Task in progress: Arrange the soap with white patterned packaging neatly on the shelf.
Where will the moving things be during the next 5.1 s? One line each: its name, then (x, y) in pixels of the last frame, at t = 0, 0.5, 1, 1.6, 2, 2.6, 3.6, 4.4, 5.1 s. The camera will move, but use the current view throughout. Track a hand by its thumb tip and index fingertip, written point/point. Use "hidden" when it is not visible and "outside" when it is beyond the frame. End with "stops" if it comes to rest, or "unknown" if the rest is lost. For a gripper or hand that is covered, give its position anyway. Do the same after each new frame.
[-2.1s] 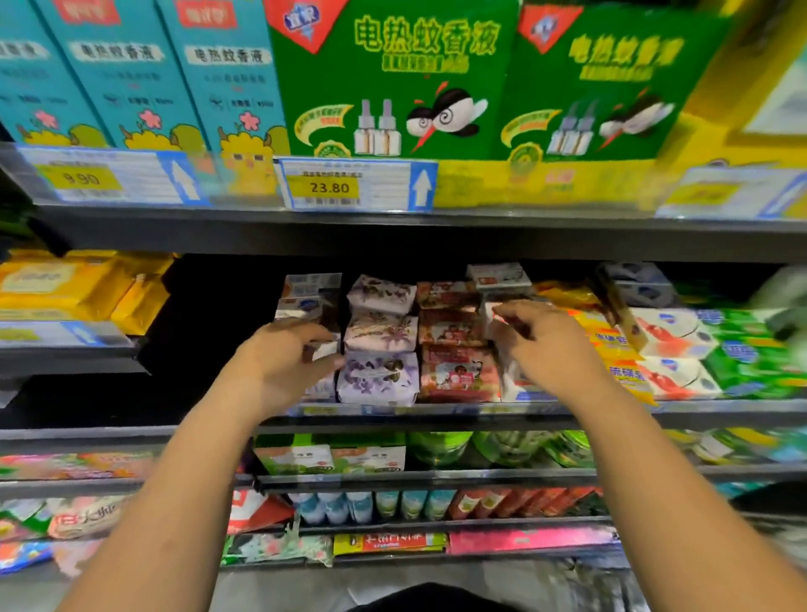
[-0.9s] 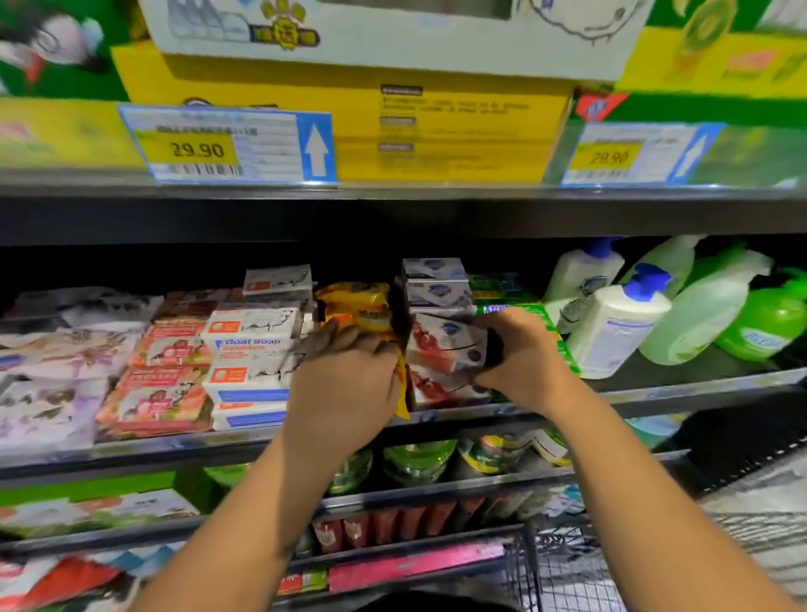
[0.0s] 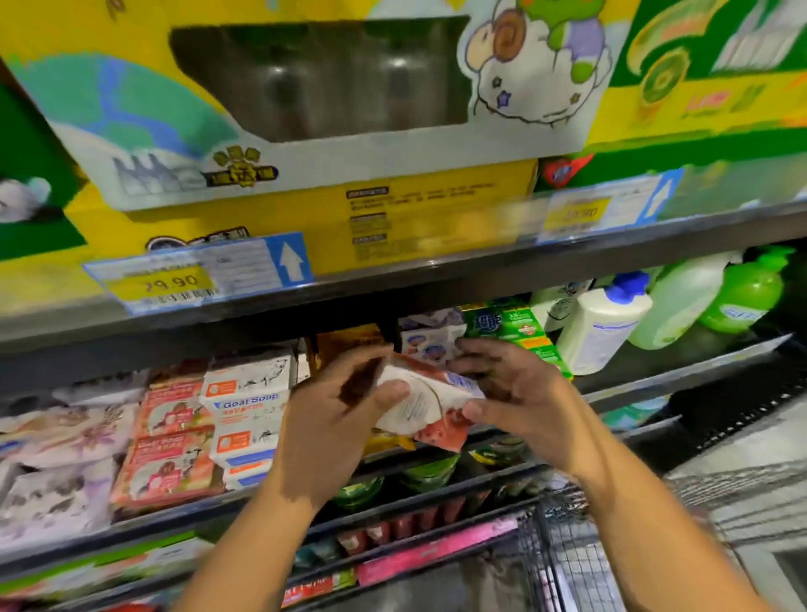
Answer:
white soap box with red pomegranate pattern: (426, 401) (431, 414) (422, 401) (427, 400) (426, 413) (432, 425) (442, 411) (64, 429) (21, 436)
left hand: (410, 379)/(399, 351) (420, 474)/(406, 381) (398, 376)/(398, 375) (417, 429)/(396, 379) (459, 430)/(440, 362) (412, 452)/(407, 401) (397, 449)/(416, 392) (47, 490)/(23, 431) outside
right hand: (456, 408)/(452, 349) (476, 396)/(453, 393) (453, 401)/(457, 364) (449, 454)/(451, 381) (423, 461)/(433, 413) (456, 464)/(461, 392) (486, 447)/(478, 384) (184, 453)/(209, 395) (27, 491)/(75, 419)

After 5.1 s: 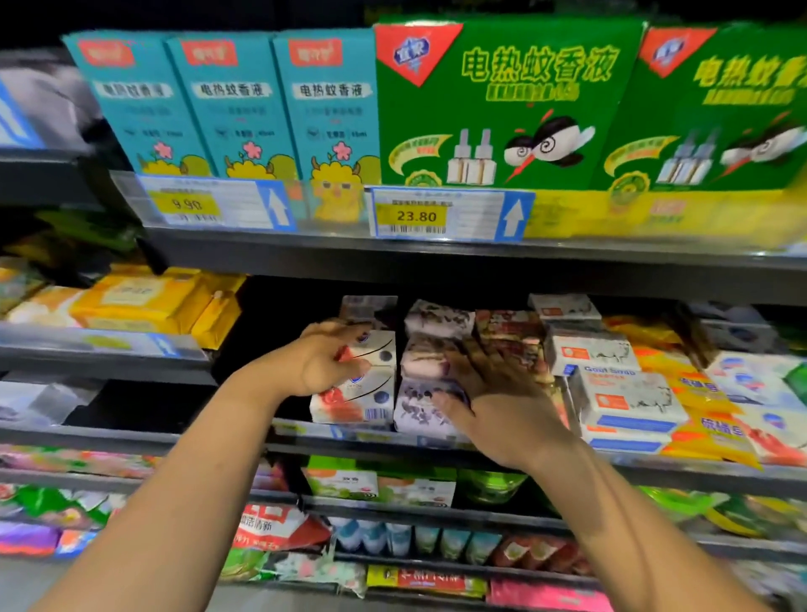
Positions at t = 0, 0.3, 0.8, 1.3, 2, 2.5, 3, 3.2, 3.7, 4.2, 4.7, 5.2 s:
white soap box with purple lavender pattern: (740, 334) (740, 334) (740, 334) (740, 334) (731, 340) (777, 361) outside outside outside outside outside outside
left hand: (371, 365)/(367, 331) (384, 370)/(371, 327) (441, 383)/(430, 394) (698, 377)/(643, 335) (712, 400)/(655, 339) (750, 398)/(717, 345) outside outside outside outside outside outside
right hand: (439, 389)/(449, 345) (439, 387)/(449, 343) (507, 384)/(505, 359) (771, 398)/(757, 370) (760, 376)/(763, 348) outside/(806, 348) outside outside outside outside outside outside

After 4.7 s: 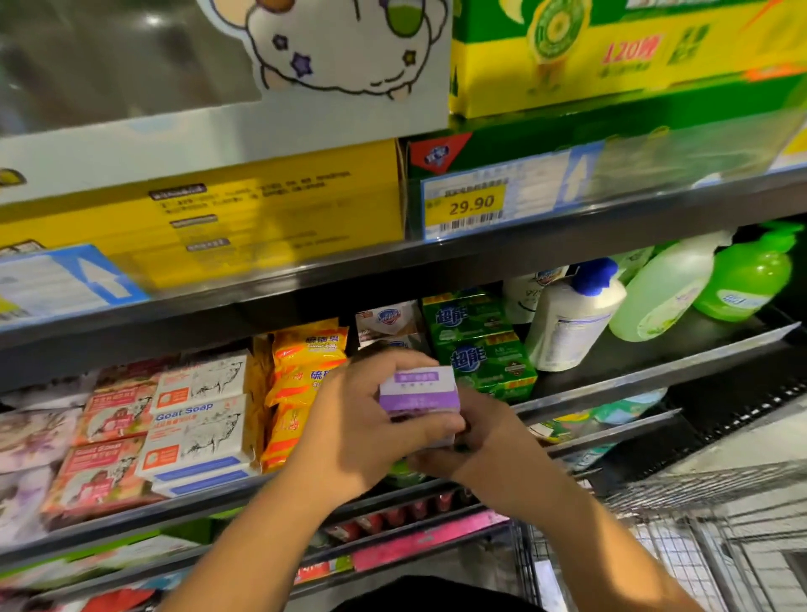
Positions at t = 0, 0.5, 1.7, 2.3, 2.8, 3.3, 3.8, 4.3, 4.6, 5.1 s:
white soap box with purple lavender pattern: (420, 396) (434, 405) (410, 402) (196, 390) outside outside outside stops
white soap box with blue pattern: (388, 321) (388, 321) (388, 321) (388, 321) (388, 321) (388, 321) (388, 321) (388, 321) (388, 321) (375, 290)
left hand: (466, 425)/(446, 374) (430, 436)/(423, 386) (432, 466)/(413, 355) (196, 437)/(185, 381) outside outside outside (47, 429)/(67, 389) (215, 424)/(229, 357) (256, 400)/(240, 351)
right hand: (415, 458)/(408, 404) (424, 436)/(420, 369) (425, 446)/(442, 347) (225, 443)/(288, 408) outside/(10, 455) outside outside (70, 404)/(98, 380) (320, 352)/(354, 353) (397, 320)/(397, 263)

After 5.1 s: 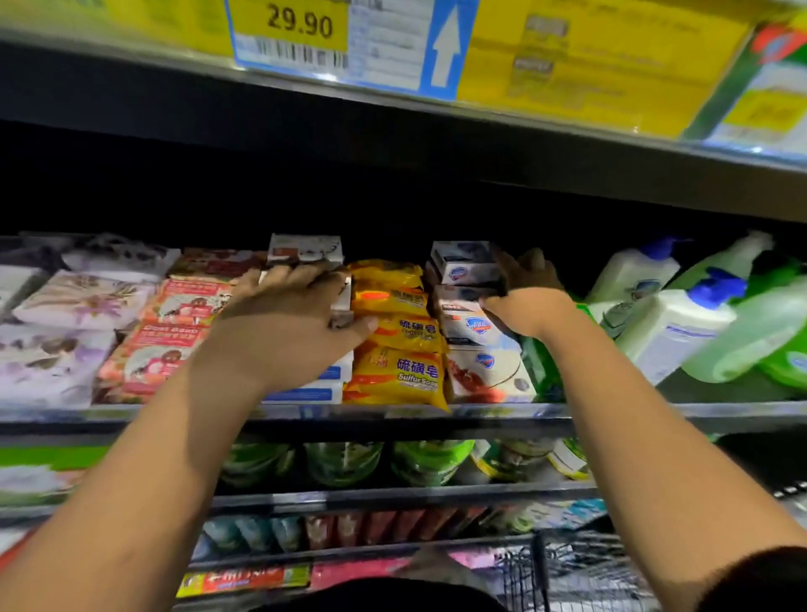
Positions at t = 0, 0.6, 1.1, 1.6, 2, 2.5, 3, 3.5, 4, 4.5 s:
white soap box with blue pattern: (468, 262) (473, 262) (453, 314) (476, 362) (531, 374) (517, 366) (547, 344) (532, 372) (558, 389) (555, 358)
left hand: (377, 312)/(348, 270) (374, 314)/(347, 264) (374, 338)/(368, 270) (455, 364)/(453, 326) (502, 477)/(517, 324) (529, 336)/(503, 321) (527, 384)/(541, 305) (511, 407)/(512, 345) (555, 416)/(521, 371) (527, 386)/(503, 339)
right hand: (482, 298)/(494, 244) (479, 291)/(492, 242) (453, 338)/(476, 288) (493, 398)/(489, 349) (555, 376)/(546, 368) (535, 402)/(533, 372) (598, 336)/(565, 324) (530, 413)/(568, 356) (568, 431)/(585, 394) (590, 376)/(588, 349)

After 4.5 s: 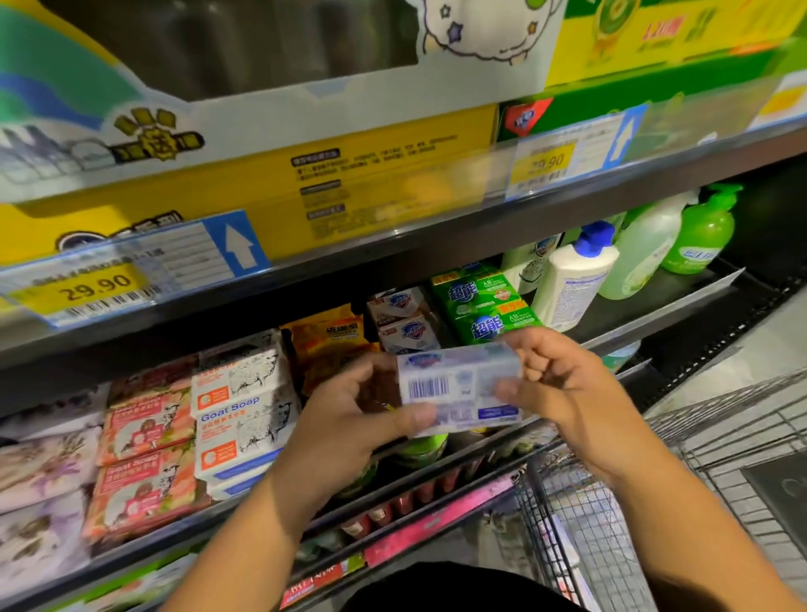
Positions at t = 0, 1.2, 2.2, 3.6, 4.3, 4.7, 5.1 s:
white soap box with blue pattern: (459, 386) (393, 366) outside outside outside stops
left hand: (442, 421)/(418, 376) (394, 405)/(383, 327) outside outside (211, 379)/(209, 343) (300, 368)/(281, 344) (370, 373)/(358, 361)
right hand: (488, 396)/(487, 362) (422, 387)/(412, 327) (131, 456)/(203, 369) (140, 448)/(203, 366) (320, 384)/(326, 364) (413, 369)/(411, 330) (397, 323)/(411, 291)

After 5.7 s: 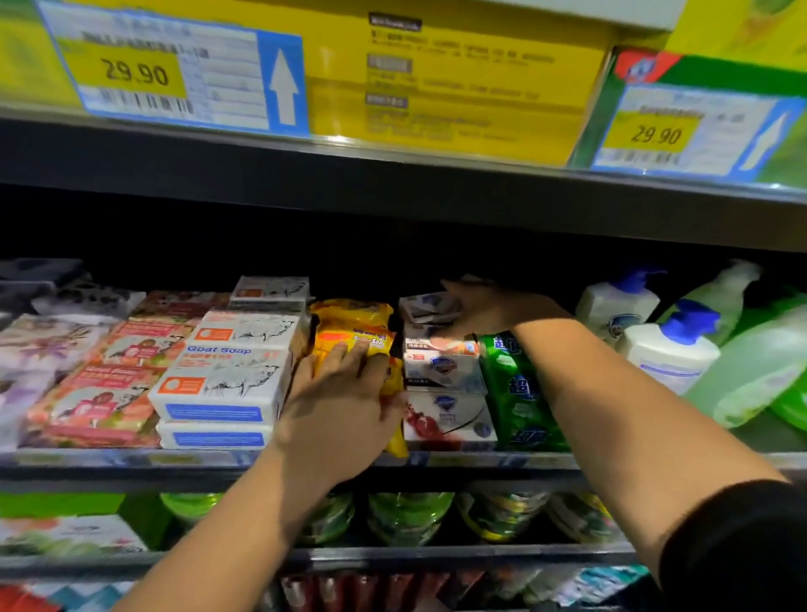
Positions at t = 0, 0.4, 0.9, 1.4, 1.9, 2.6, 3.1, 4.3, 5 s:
white soap box with brown and orange pattern: (431, 307) (425, 307) (426, 302) (457, 313) (484, 420) (508, 440) (490, 426) (476, 407) (484, 424)
left hand: (397, 397)/(372, 379) (397, 394)/(374, 377) (394, 393)/(374, 374) (409, 387)/(381, 350) (430, 438)/(459, 381) (497, 439)/(476, 391) (476, 398)/(456, 355) (513, 430)/(493, 342) (473, 373)/(448, 418)
right hand: (425, 340)/(435, 280) (429, 325)/(440, 291) (441, 324)/(444, 286) (474, 309)/(476, 291) (533, 404)/(531, 403) (532, 445)/(533, 393) (545, 422)/(541, 366) (479, 475)/(505, 417) (517, 397)/(503, 408)

